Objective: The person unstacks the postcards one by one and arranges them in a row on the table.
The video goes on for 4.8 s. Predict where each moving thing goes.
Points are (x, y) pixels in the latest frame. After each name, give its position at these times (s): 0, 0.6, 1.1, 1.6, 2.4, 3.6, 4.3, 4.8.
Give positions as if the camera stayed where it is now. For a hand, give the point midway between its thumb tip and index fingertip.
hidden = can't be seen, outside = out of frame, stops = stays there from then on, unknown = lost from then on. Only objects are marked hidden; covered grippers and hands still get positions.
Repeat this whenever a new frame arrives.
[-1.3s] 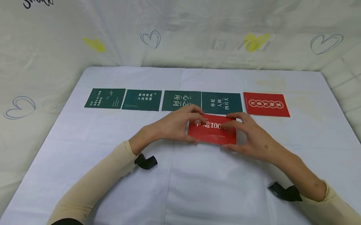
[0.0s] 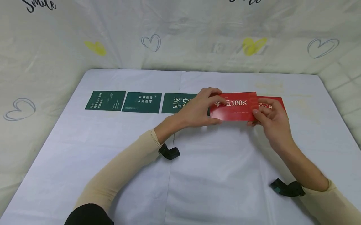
red postcard with white "幸运100%" text: (234, 107) (250, 97) (255, 94) (260, 93) (273, 93) (289, 97) (300, 98) (304, 98)
left hand: (230, 113) (240, 95) (243, 92) (249, 93) (256, 96) (272, 105) (283, 108) (289, 109)
right hand: (261, 104) (277, 97) (283, 95) (287, 95) (304, 96) (321, 100) (332, 102) (336, 103)

